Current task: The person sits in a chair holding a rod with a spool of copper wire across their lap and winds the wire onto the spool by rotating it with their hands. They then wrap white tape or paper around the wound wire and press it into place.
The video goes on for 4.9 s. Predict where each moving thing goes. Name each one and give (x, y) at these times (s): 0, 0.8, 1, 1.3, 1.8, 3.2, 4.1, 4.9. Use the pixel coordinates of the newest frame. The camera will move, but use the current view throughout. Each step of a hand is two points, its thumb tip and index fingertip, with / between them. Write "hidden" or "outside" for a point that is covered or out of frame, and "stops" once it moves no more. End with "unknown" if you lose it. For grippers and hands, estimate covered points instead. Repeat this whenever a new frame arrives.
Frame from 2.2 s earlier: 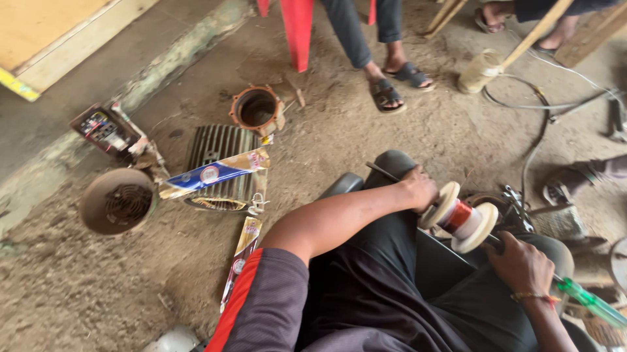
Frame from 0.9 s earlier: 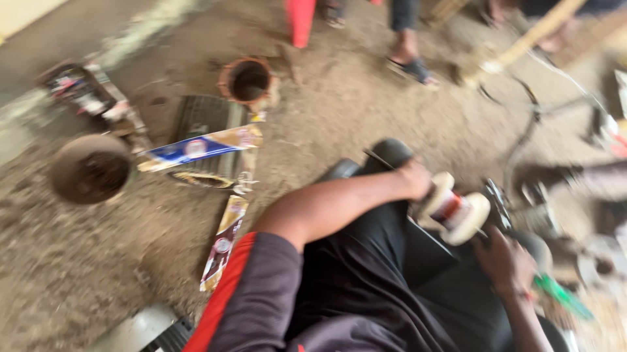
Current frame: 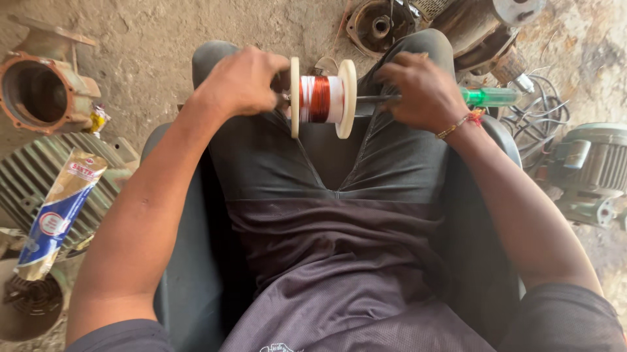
white spool of copper wire: (321, 99) (323, 107) (321, 108) (319, 98) (314, 97) (299, 94) (306, 105) (320, 99)
long green-handled screwdriver: (364, 99) (366, 106) (364, 108) (361, 104) (364, 99) (335, 94) (349, 105) (361, 100)
left hand: (275, 101)/(271, 86) (272, 111)/(272, 99) (269, 108)/(267, 96) (265, 106)/(272, 96) (259, 93)/(263, 85) (250, 104)/(254, 86) (259, 105)/(267, 96) (273, 102)/(277, 88)
right hand: (380, 106)/(383, 83) (371, 112)/(373, 92) (381, 114)/(370, 105) (380, 111)/(377, 103) (390, 104)/(381, 93) (361, 106)/(360, 94) (369, 113)/(357, 93) (377, 109)/(374, 97)

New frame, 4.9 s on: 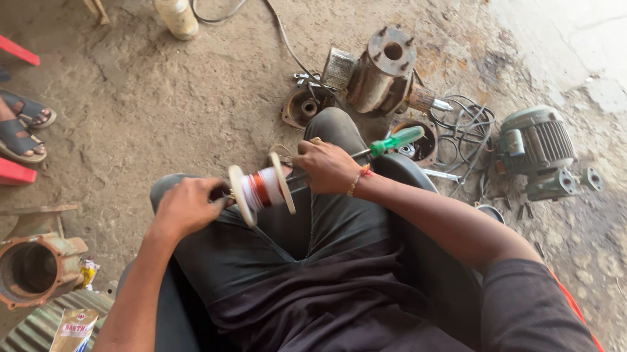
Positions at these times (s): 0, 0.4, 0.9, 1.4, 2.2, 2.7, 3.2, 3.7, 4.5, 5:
white spool of copper wire: (262, 190) (265, 194) (266, 197) (264, 194) (260, 187) (263, 194) (269, 182) (271, 184) (273, 177) (276, 188)
left hand: (224, 206)/(225, 194) (224, 215)/(230, 202) (230, 212)/(230, 198) (231, 209)/(235, 194) (219, 198)/(222, 184) (222, 208)/(226, 195) (226, 206)/(230, 195) (241, 205)/(231, 196) (238, 206)/(229, 196) (233, 208)/(233, 198)
right hand: (310, 180)/(303, 172) (312, 179)/(297, 171) (309, 182)/(298, 173) (312, 180)/(307, 175) (308, 172)/(300, 160) (311, 176)/(299, 169) (315, 175)/(303, 169) (319, 174)/(307, 167) (323, 172)/(313, 168) (319, 165)/(306, 161)

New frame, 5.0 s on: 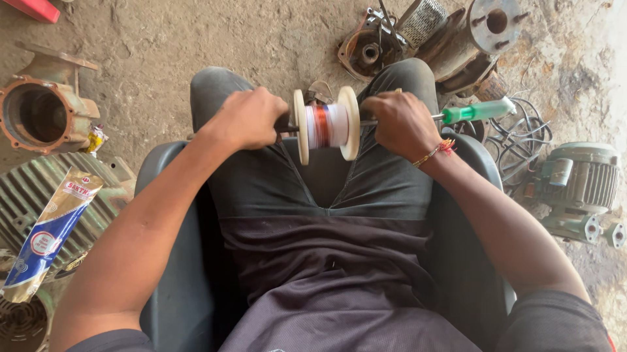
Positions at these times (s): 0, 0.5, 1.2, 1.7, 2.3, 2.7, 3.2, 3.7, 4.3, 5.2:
long green-handled screwdriver: (359, 123) (357, 131) (352, 119) (348, 124) (347, 126) (345, 126) (343, 121) (342, 119) (340, 121) (347, 126)
right hand: (380, 120)/(367, 109) (376, 131)/(369, 125) (369, 129)/(365, 112) (371, 130)/(366, 119) (372, 131)/(366, 120) (371, 129)/(364, 119) (376, 126)/(367, 111) (378, 119)/(370, 106) (373, 117)/(366, 101) (373, 126)/(369, 105)

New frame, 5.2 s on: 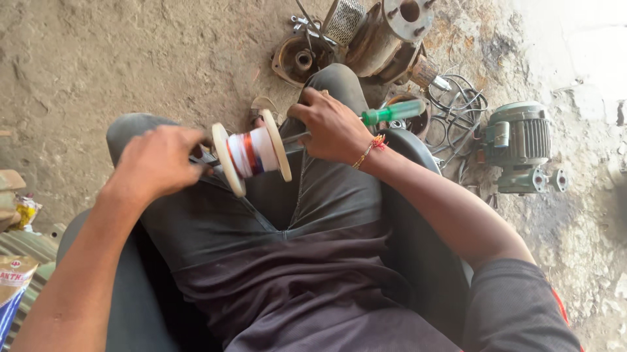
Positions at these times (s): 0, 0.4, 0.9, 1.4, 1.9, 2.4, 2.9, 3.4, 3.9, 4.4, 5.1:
white spool of copper wire: (252, 153) (247, 144) (243, 142) (239, 146) (240, 152) (243, 152) (243, 144) (244, 150) stops
long green-handled screwdriver: (279, 143) (268, 144) (263, 136) (262, 141) (268, 146) (268, 147) (268, 141) (270, 146) (268, 148) (268, 145) (263, 145)
left hand: (204, 167)/(204, 147) (201, 161)/(200, 142) (197, 165)/(193, 148) (191, 164)/(192, 149) (188, 169)/(192, 155) (198, 171)/(196, 153) (197, 167)/(197, 150) (194, 171)/(192, 153) (195, 170)/(197, 152) (189, 163)/(200, 149) (209, 177)/(192, 159)
right hand: (305, 138)/(295, 118) (302, 138)/(293, 120) (302, 137)/(296, 122) (307, 134)/(301, 126) (311, 146)/(299, 133) (306, 139)/(294, 133) (306, 136)/(293, 129) (308, 142)/(301, 135) (306, 141)/(296, 131) (312, 141)/(296, 127) (306, 141)/(298, 135)

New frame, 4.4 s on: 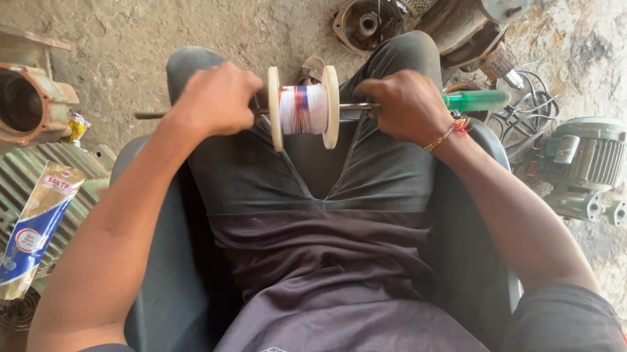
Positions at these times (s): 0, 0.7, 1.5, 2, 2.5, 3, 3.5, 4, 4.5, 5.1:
white spool of copper wire: (303, 109) (301, 108) (304, 101) (299, 98) (300, 103) (302, 107) (303, 97) (303, 101) (303, 103) (298, 92)
long green-handled screwdriver: (327, 108) (323, 107) (326, 101) (328, 100) (329, 103) (326, 105) (325, 99) (322, 102) (323, 102) (320, 94)
left hand: (245, 111)/(257, 98) (262, 129)/(248, 107) (259, 123)/(252, 103) (257, 123)/(246, 105) (253, 114)/(249, 99) (253, 115)/(253, 103) (242, 108)/(249, 100) (252, 112)/(251, 101) (246, 111)/(252, 101) (234, 102)/(242, 94)
right hand: (374, 112)/(360, 94) (369, 112)/(362, 104) (364, 107)/(359, 86) (373, 106)/(358, 97) (374, 97)/(362, 80) (374, 108)/(359, 95) (376, 95)/(359, 81) (369, 103)/(358, 79) (369, 105)/(360, 88) (374, 99)/(360, 82)

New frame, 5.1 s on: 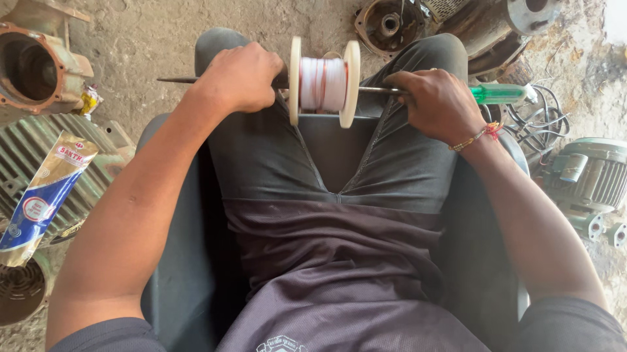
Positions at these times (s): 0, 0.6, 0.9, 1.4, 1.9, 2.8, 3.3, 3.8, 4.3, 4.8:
white spool of copper wire: (323, 84) (307, 91) (302, 92) (302, 92) (305, 92) (306, 102) (317, 91) (326, 68) (326, 75) (326, 78)
long green-handled screwdriver: (346, 88) (337, 98) (332, 97) (331, 99) (335, 93) (344, 106) (354, 100) (350, 77) (351, 81) (349, 86)
left hand: (259, 88)/(267, 81) (250, 97)/(261, 80) (241, 94)/(255, 73) (256, 96)/(260, 72) (259, 100)/(264, 79) (247, 96)/(255, 82) (257, 98)/(259, 88) (295, 111)/(285, 52) (306, 73)/(286, 51) (300, 109)/(289, 27)
right hand: (400, 98)/(387, 80) (394, 111)/(386, 93) (387, 110)/(379, 98) (382, 111)/(380, 104) (387, 115)/(369, 93) (395, 118)/(386, 108) (392, 111)/(382, 94) (363, 97)/(384, 51) (352, 96)/(380, 67) (350, 118)/(378, 72)

